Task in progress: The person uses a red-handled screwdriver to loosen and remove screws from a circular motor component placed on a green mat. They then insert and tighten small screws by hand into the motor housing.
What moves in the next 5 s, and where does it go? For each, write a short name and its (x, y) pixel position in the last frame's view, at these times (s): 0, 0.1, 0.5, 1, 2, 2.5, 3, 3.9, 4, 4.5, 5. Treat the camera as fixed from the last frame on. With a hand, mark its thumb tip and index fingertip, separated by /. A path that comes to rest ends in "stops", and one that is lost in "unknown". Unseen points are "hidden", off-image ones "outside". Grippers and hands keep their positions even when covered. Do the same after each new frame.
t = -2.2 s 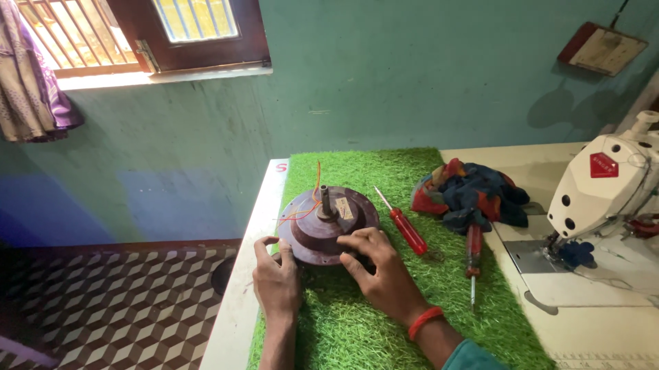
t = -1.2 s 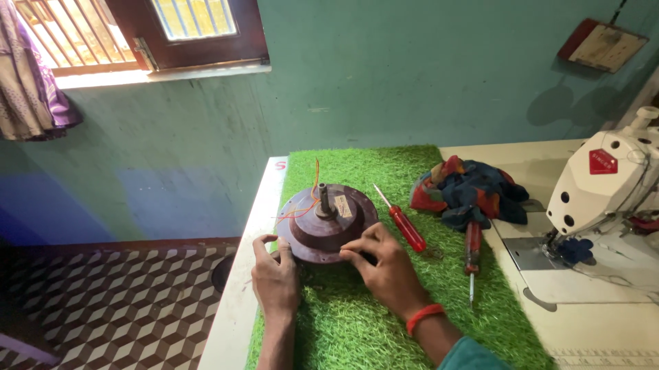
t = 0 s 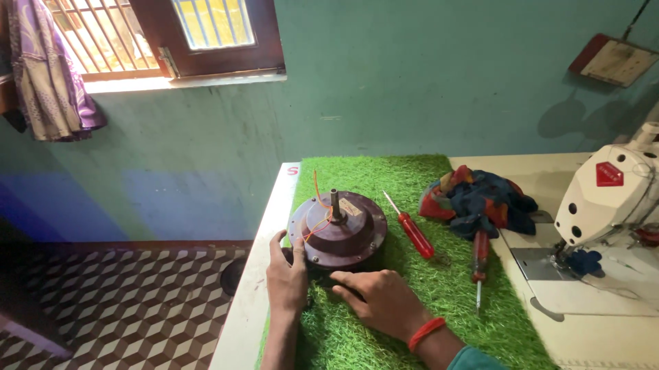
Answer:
left hand: (297, 240)/(282, 231) (296, 239)/(282, 230) (295, 241)/(283, 229) (294, 242)/(283, 231) (287, 248)/(284, 230) (288, 252)/(283, 232) (288, 249)/(283, 230) (288, 250)/(283, 231) (288, 251)/(284, 233) (279, 243)/(269, 230) (365, 267)/(348, 249)
right hand: (334, 292)/(334, 278) (329, 299)/(331, 286) (353, 265)/(353, 253) (362, 259)/(358, 249) (351, 264)/(359, 249) (354, 259)/(354, 251) (349, 260)/(364, 253) (351, 264)/(362, 259) (352, 261)/(354, 253) (373, 242)/(375, 259) (369, 250)/(376, 245)

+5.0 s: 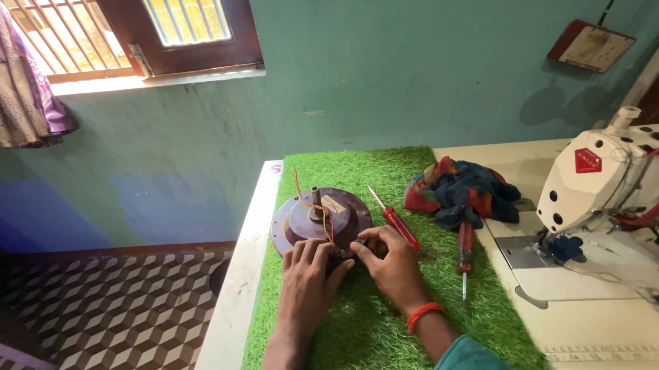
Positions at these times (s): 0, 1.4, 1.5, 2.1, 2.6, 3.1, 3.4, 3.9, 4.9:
left hand: (349, 264)/(332, 247) (348, 256)/(342, 245) (346, 255)/(343, 245) (342, 253)/(341, 241) (338, 253)/(339, 240) (348, 255)/(339, 245) (341, 252)/(339, 242) (348, 257)/(334, 243) (345, 256)/(342, 244)

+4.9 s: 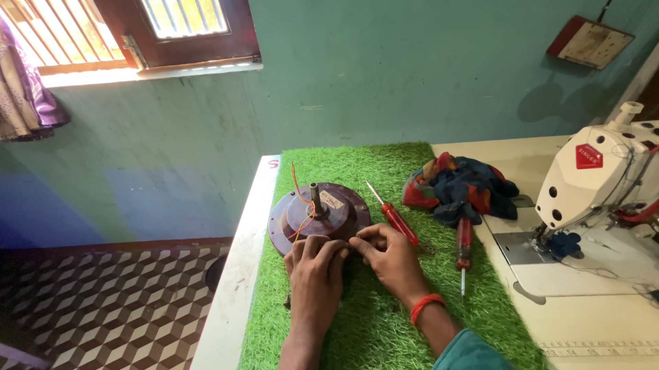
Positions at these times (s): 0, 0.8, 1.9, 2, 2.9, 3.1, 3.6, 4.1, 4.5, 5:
left hand: (344, 251)/(340, 239) (341, 250)/(341, 238) (340, 249)/(339, 232) (343, 250)/(337, 233) (341, 251)/(340, 244) (337, 247)/(336, 233) (349, 254)/(335, 235) (340, 248)/(329, 230) (285, 241)/(258, 230) (274, 237)/(256, 228)
right hand: (353, 240)/(356, 235) (356, 238)/(354, 231) (356, 237)/(353, 232) (353, 239)/(359, 240) (355, 239)/(353, 233) (360, 238)/(352, 229) (354, 243)/(353, 232) (363, 230)/(365, 246) (359, 236)/(370, 273) (374, 224)/(371, 232)

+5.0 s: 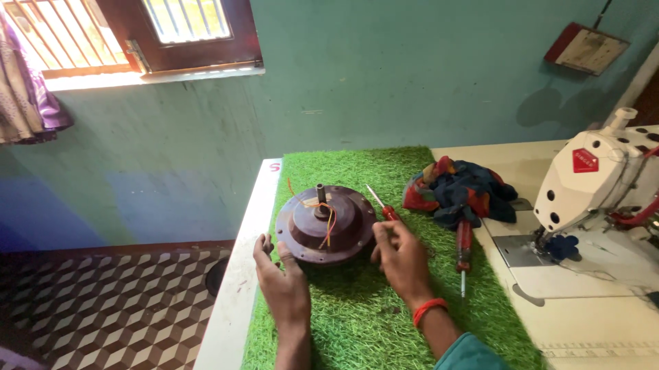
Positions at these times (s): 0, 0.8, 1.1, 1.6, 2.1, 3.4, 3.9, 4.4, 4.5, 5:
small metal screw: hidden hidden (305, 276) (318, 260) (336, 246) (360, 230) (363, 228) stops
left hand: (276, 238)/(257, 230) (291, 270)/(282, 256) (297, 271)/(290, 259) (299, 268)/(292, 263) (298, 270)/(292, 266) (263, 271)/(261, 256) (296, 275)/(293, 269) (283, 269)/(284, 249) (285, 268)/(289, 250) (301, 257)/(299, 247)
right hand: (374, 226)/(371, 234) (313, 285)/(303, 265) (309, 277)/(310, 269) (319, 269)/(323, 261) (337, 251)/(342, 247) (362, 236)/(366, 232) (365, 234)/(366, 226) stops

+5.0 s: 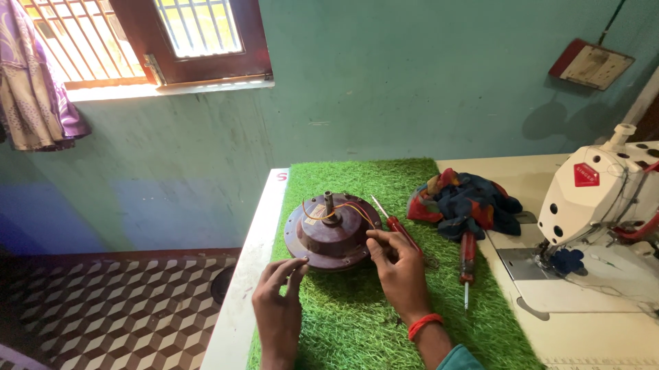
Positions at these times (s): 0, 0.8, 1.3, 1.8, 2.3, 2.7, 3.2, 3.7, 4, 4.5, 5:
small metal screw: (369, 236) (366, 240) (360, 245) (359, 246) (357, 247) (367, 243) (362, 246) stops
left hand: (305, 265)/(303, 255) (340, 261)/(339, 253) (339, 260)/(340, 252) (342, 263)/(345, 255) (339, 261)/(340, 251) (335, 261)/(339, 251) (341, 262)/(342, 251) (341, 265)/(346, 253) (337, 267)/(344, 251) (336, 270)/(348, 251) (340, 274)/(350, 253)
right hand: (372, 241)/(368, 233) (368, 244)/(369, 236) (362, 250)/(360, 239) (362, 251)/(359, 240) (360, 253)/(356, 242) (370, 247)/(368, 238) (365, 250)/(363, 239) (365, 253)/(360, 244) stops

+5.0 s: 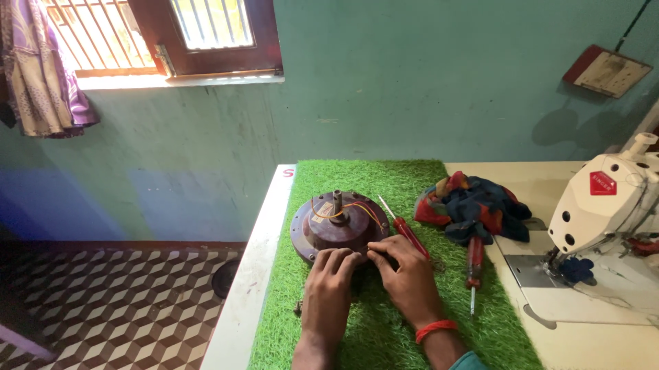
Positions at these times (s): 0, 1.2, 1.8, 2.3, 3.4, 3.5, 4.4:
small metal screw: (369, 250) (369, 249) (369, 248) (352, 254) (355, 256) (354, 256) (347, 259)
left hand: (348, 274)/(359, 253) (346, 270)/(354, 253) (345, 261)/(345, 250) (345, 259)/(341, 249) (349, 259)/(346, 251) (349, 259)/(346, 251) (344, 257)/(342, 249)
right hand: (370, 255)/(371, 246) (370, 254)/(370, 246) (369, 253)/(369, 240) (358, 264)/(357, 253) (359, 261)/(363, 256) (360, 261)/(362, 256) (354, 266)/(352, 258)

